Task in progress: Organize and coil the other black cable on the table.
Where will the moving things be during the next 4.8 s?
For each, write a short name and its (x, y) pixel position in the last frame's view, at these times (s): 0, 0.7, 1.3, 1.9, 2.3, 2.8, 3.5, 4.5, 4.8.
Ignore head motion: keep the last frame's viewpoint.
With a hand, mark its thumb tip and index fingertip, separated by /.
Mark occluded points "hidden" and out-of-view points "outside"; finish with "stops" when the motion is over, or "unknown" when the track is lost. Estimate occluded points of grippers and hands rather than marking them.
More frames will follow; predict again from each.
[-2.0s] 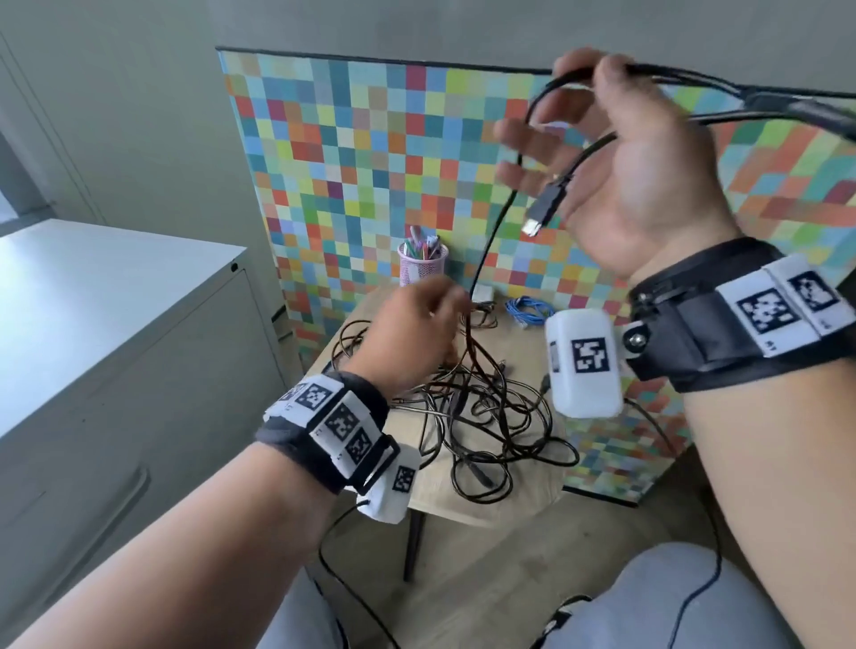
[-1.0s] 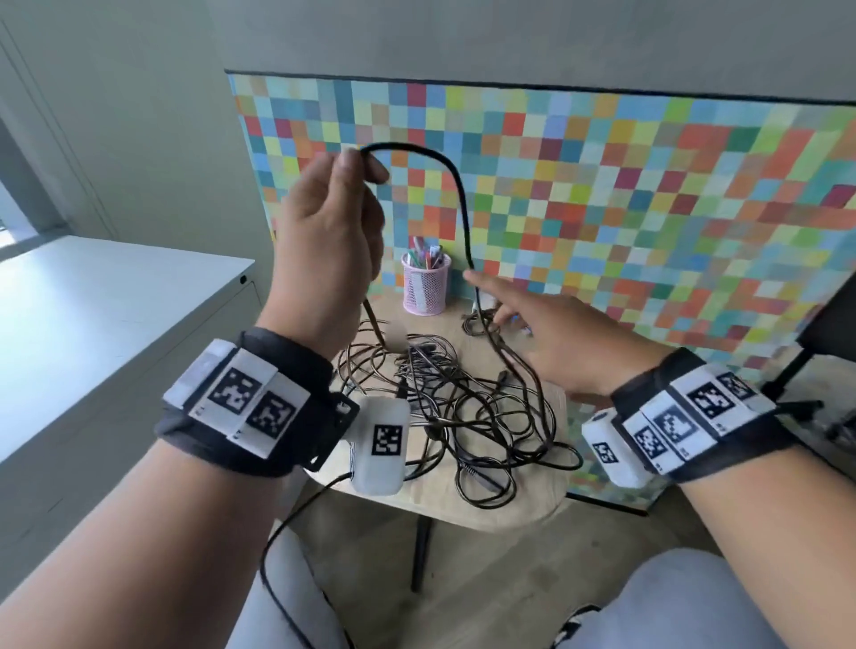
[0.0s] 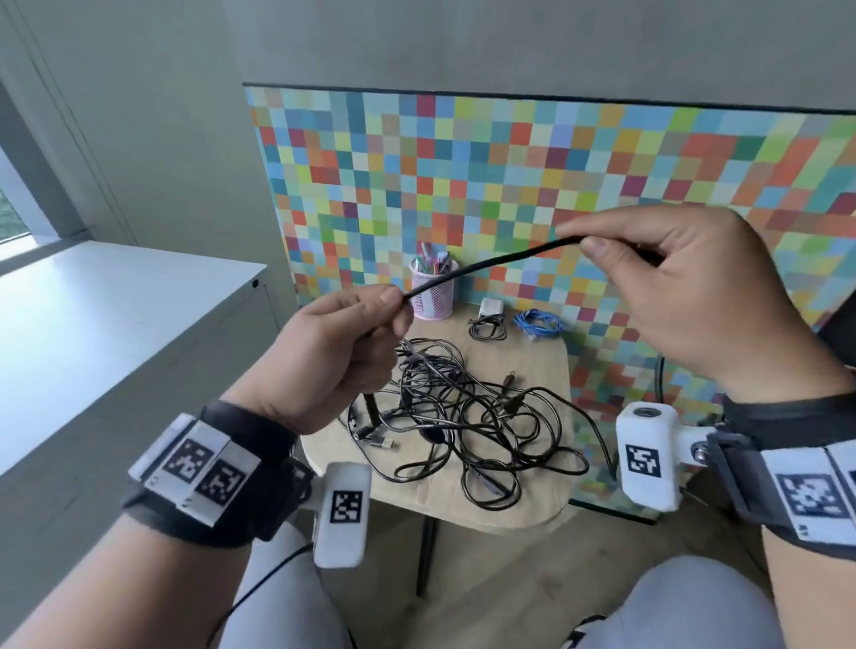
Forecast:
black HDMI cable: (535, 250) (491, 381) (514, 430) (500, 324) (492, 331) (529, 435) (460, 394) (513, 419) (521, 413)
left hand: (393, 294)/(397, 332) (484, 324)/(511, 310) (511, 382)/(495, 406) (460, 311)/(497, 334) (500, 342)/(518, 346) (528, 397)/(532, 472) (451, 304)/(472, 324) (512, 408)/(498, 441) (507, 395)/(496, 432)
right hand: (589, 243)/(559, 233) (464, 411)/(464, 426) (487, 452)/(507, 475) (535, 369)/(509, 344) (469, 436)/(473, 444) (545, 430)/(537, 432) (518, 406)/(488, 378) (596, 394)/(551, 378) (559, 358)/(538, 371)

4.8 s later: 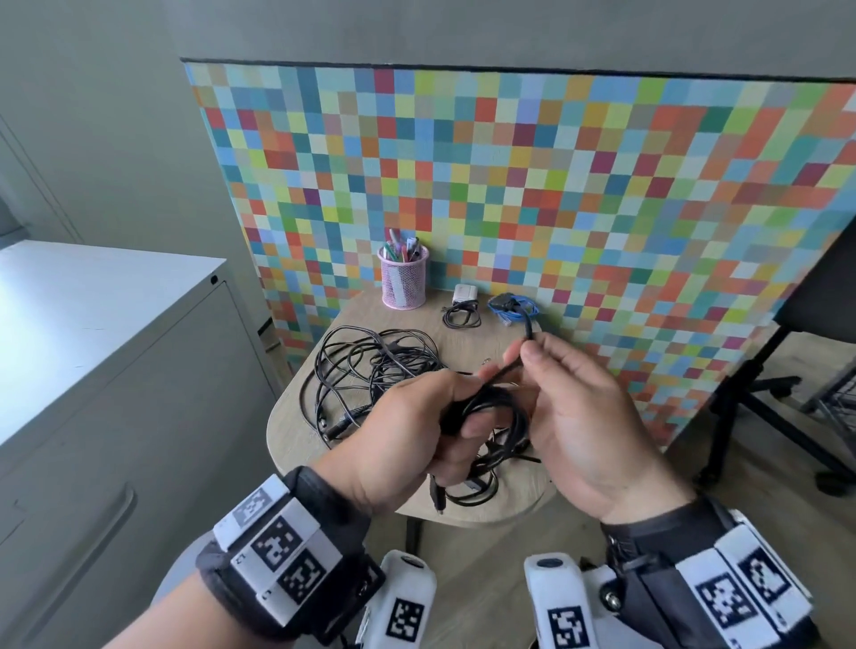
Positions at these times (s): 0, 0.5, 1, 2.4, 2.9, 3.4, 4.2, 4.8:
black HDMI cable: (490, 408) (501, 399) (484, 380) (500, 329) (483, 334) (473, 410) (463, 394) (463, 381)
left hand: (474, 390)/(464, 431) (481, 358)/(478, 396) (472, 337)/(464, 378) (473, 296)/(477, 333) (432, 285)/(470, 325) (466, 328)/(464, 368) (460, 320)/(466, 328) (453, 314)/(463, 332)
right hand: (528, 347)/(507, 362) (515, 328)/(528, 325) (483, 376)/(468, 351) (554, 344)/(536, 377) (534, 315)/(518, 347) (523, 366)/(490, 346) (470, 389)/(475, 382) (463, 389)/(449, 353)

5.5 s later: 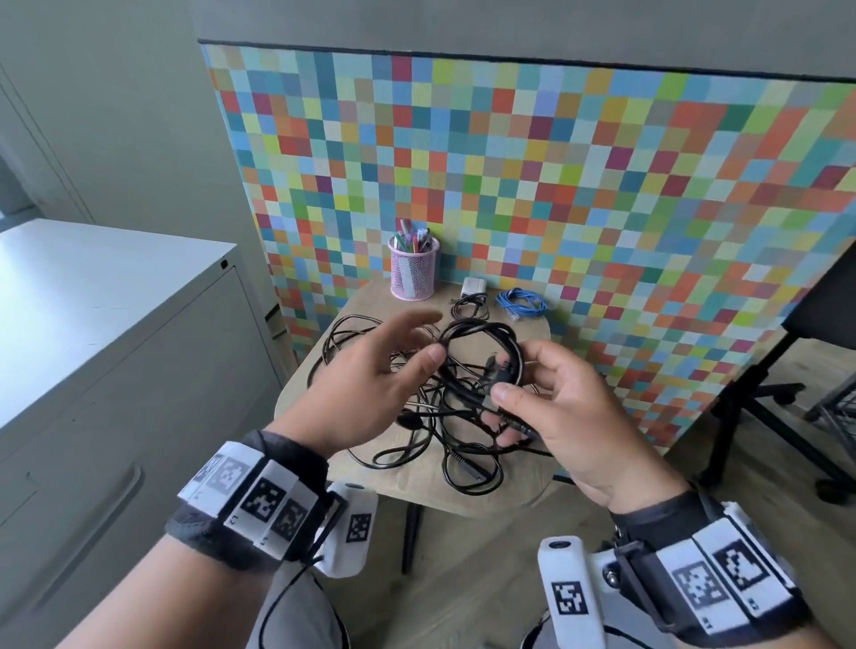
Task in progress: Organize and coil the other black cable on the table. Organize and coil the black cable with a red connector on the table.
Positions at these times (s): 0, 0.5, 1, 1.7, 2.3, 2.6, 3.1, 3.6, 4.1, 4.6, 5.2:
black HDMI cable: (479, 364) (542, 350) (524, 329) stops
thin black cable with red connector: hidden (411, 355) (411, 355) (411, 355) (411, 355) (411, 355) (421, 338) (445, 294) (430, 324) (418, 337) (451, 349)
left hand: (443, 349)/(444, 319) (411, 429)/(399, 384) (409, 426)/(395, 381) (410, 425)/(394, 383) (406, 427)/(375, 418) (410, 433)/(381, 417) (408, 432)/(378, 412) (396, 405)/(383, 386) (393, 307)/(392, 333) (395, 309)/(401, 315) (425, 328)/(411, 330)
right hand: (499, 388)/(496, 365) (551, 343)/(558, 338) (533, 338)/(546, 352) (454, 361)/(451, 358) (524, 282)/(505, 287) (454, 339)/(464, 355) (432, 314)/(438, 318) (465, 273)/(465, 288) (461, 321)/(453, 306) (453, 324)/(443, 308) (457, 344)/(474, 343)

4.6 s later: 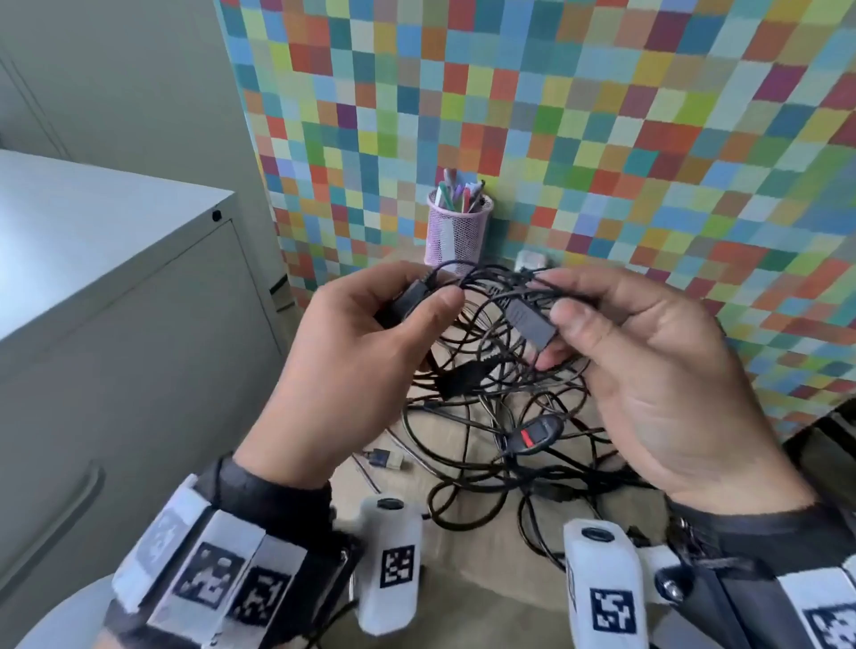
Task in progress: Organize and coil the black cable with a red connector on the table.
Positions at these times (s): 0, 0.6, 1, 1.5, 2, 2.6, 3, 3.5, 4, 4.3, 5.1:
thin black cable with red connector: (488, 335) (550, 357) (550, 373) (539, 376) (560, 367) (512, 333) (520, 329) (521, 357) (545, 384) (521, 383) (557, 347)
left hand: (455, 288)/(463, 297) (515, 325)/(482, 324) (519, 315)/(511, 348) (410, 256)/(424, 269) (494, 326)/(503, 378) (406, 270)/(426, 276) (464, 334)/(461, 339) (436, 272)/(450, 355) (534, 349)/(512, 363) (465, 323)/(473, 352) (467, 334)/(466, 353)
right hand: (564, 320)/(541, 290) (560, 352)/(587, 352) (541, 388)/(583, 380) (576, 338)/(569, 315) (605, 329)/(599, 313) (609, 337)/(599, 333) (539, 378)/(571, 328) (540, 382)/(543, 351) (539, 366)/(552, 356) (570, 350)/(531, 331) (605, 329)/(595, 321)

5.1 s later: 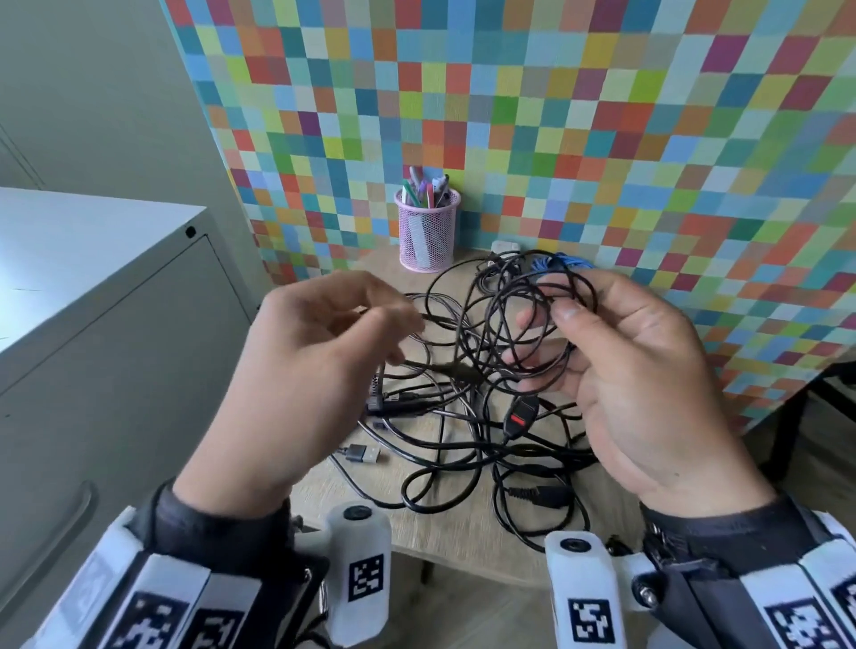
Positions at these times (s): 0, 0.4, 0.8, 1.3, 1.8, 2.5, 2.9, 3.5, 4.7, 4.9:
thin black cable with red connector: (506, 328) (508, 308) (540, 270) (524, 283) (460, 346) (525, 320) (542, 297) (500, 316) (488, 366) (484, 363)
left hand: (413, 322)/(416, 341) (445, 322)/(439, 260) (518, 404)/(478, 351) (420, 332)/(432, 331) (372, 348)/(411, 315) (483, 347)/(473, 343) (514, 411)/(500, 390) (447, 323)/(466, 300) (498, 350)/(492, 354) (508, 403)/(481, 370)
right hand: (557, 308)/(541, 300) (570, 306)/(559, 291) (604, 287)/(603, 270) (615, 280)/(616, 236) (473, 383)/(461, 333) (568, 301)/(565, 298) (597, 280)/(603, 278) (547, 314)/(520, 296) (509, 336)/(481, 338) (528, 336)/(550, 321)

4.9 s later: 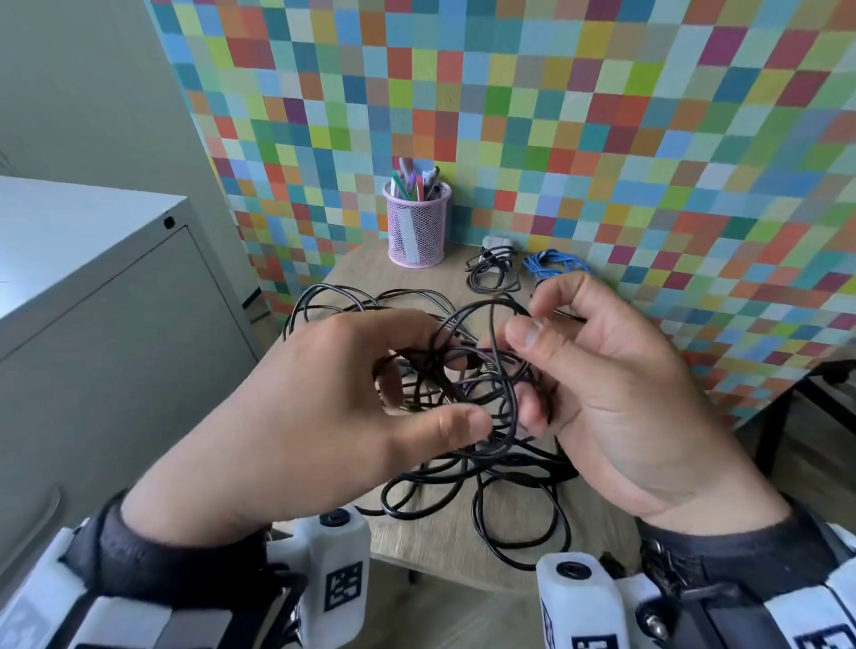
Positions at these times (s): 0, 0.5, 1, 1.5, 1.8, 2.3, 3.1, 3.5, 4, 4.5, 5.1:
thin black cable with red connector: (471, 364) (456, 336) (461, 339) (415, 323) (418, 309) (449, 338) (369, 281) (422, 306) (388, 266) (406, 243) (443, 287)
left hand: (496, 408)/(468, 371) (453, 346)/(440, 359) (463, 348)/(446, 363) (384, 291)/(376, 329) (388, 284)/(382, 307) (436, 362)/(441, 346) (307, 238)/(326, 288) (396, 274)/(398, 319) (370, 275)/(378, 273) (352, 249)/(349, 229) (468, 344)/(466, 335)
right hand: (518, 336)/(541, 319) (516, 351)/(509, 350) (498, 352)/(500, 352) (526, 352)/(495, 323) (589, 289)/(543, 257) (530, 326)/(475, 297) (567, 299)/(552, 315) (425, 379)/(435, 378) (584, 293)/(591, 232) (540, 325)/(521, 317) (539, 319)/(521, 321)

